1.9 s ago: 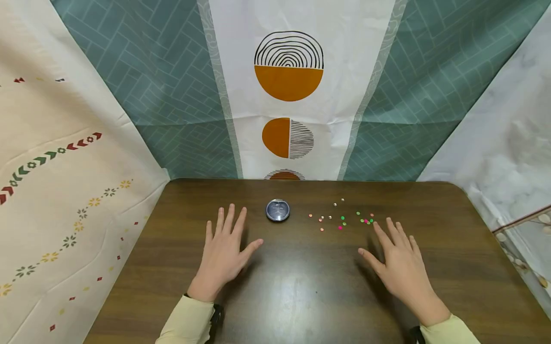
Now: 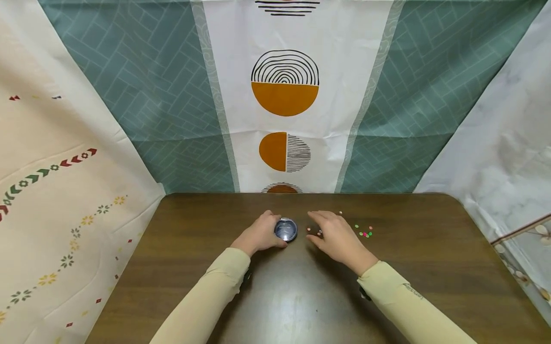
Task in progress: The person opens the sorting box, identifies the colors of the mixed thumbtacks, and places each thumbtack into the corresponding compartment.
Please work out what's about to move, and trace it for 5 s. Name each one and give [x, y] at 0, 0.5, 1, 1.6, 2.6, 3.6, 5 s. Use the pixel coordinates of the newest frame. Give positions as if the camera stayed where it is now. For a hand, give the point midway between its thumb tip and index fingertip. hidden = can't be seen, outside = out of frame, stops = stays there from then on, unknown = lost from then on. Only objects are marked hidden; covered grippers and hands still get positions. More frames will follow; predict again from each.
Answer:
right hand: [305, 225] [287, 232] [284, 234] [286, 238] [283, 237] [283, 219] [289, 205]

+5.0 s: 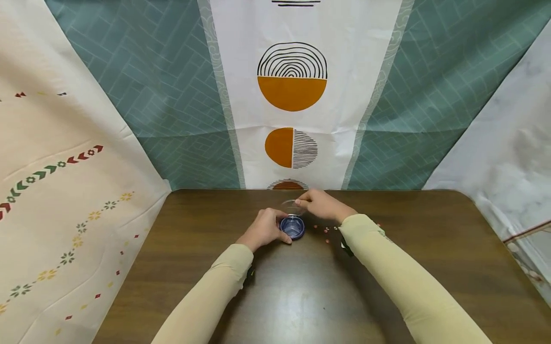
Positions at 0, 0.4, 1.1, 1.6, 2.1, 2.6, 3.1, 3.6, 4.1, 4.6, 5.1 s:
white thumbtack: [347, 210] [347, 210] [347, 210] [347, 210] [347, 210] [347, 210] [348, 209] [351, 208] [327, 208] [303, 212] [299, 217]
right hand: [295, 203] [340, 200] [347, 210] [347, 210] [348, 211] [347, 209] [346, 209] [349, 209] [326, 208] [302, 213] [291, 218]

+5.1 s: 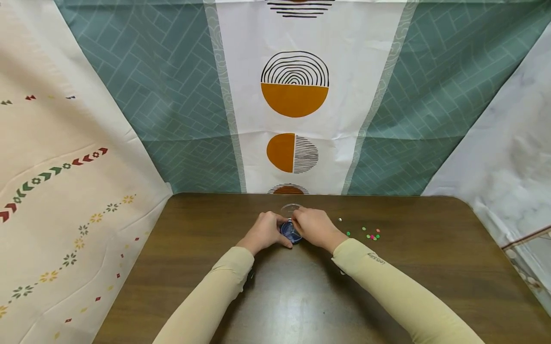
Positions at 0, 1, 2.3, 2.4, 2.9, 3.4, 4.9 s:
white thumbtack: [299, 221] [292, 230] stops
white thumbtack: [340, 219] [340, 219] [340, 219] [340, 219] [340, 219] [340, 218] [303, 218]
right hand: [291, 222] [311, 211] [342, 221] [341, 222] [339, 222] [338, 221] [301, 220]

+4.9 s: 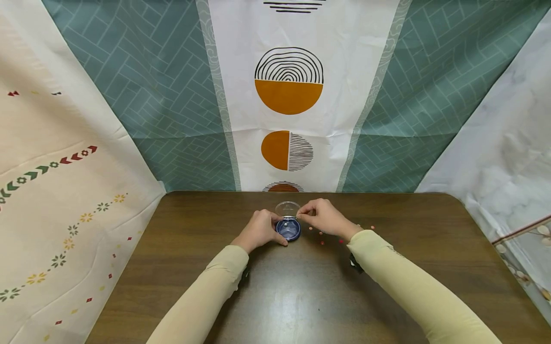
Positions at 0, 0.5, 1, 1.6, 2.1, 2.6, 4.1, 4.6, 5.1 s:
white thumbtack: [298, 216] [284, 221] stops
white thumbtack: [330, 230] [330, 230] [330, 230] [330, 230] [330, 230] [330, 230] [332, 228] [328, 210] [322, 202]
right hand: [296, 218] [282, 225] [282, 224] [309, 211] [332, 229] [330, 233] [332, 231] [326, 212] [320, 203]

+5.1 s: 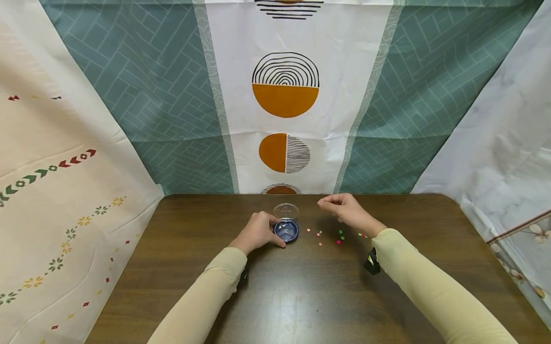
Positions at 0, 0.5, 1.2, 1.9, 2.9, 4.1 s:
white thumbtack: [319, 204] [306, 205] [288, 221] [282, 224] [282, 224] hidden
right hand: [318, 204] [303, 206] [285, 224] [279, 225] [279, 225] [321, 230]

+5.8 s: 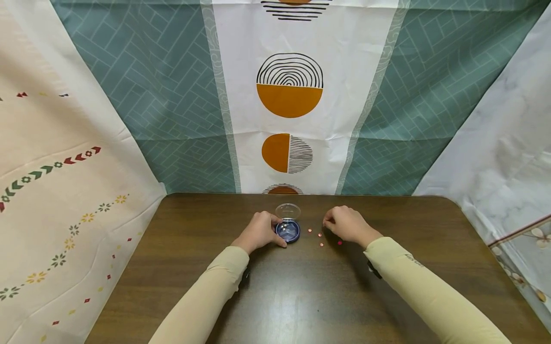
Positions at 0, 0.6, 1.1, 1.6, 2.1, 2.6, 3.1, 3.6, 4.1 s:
white thumbtack: [324, 225] [321, 218] [313, 216] [298, 217] [288, 219] [285, 221] [285, 221] [284, 226] [284, 226]
right hand: [322, 226] [319, 219] [311, 217] [296, 221] [285, 224] [283, 225] [283, 225] [283, 224] [305, 210]

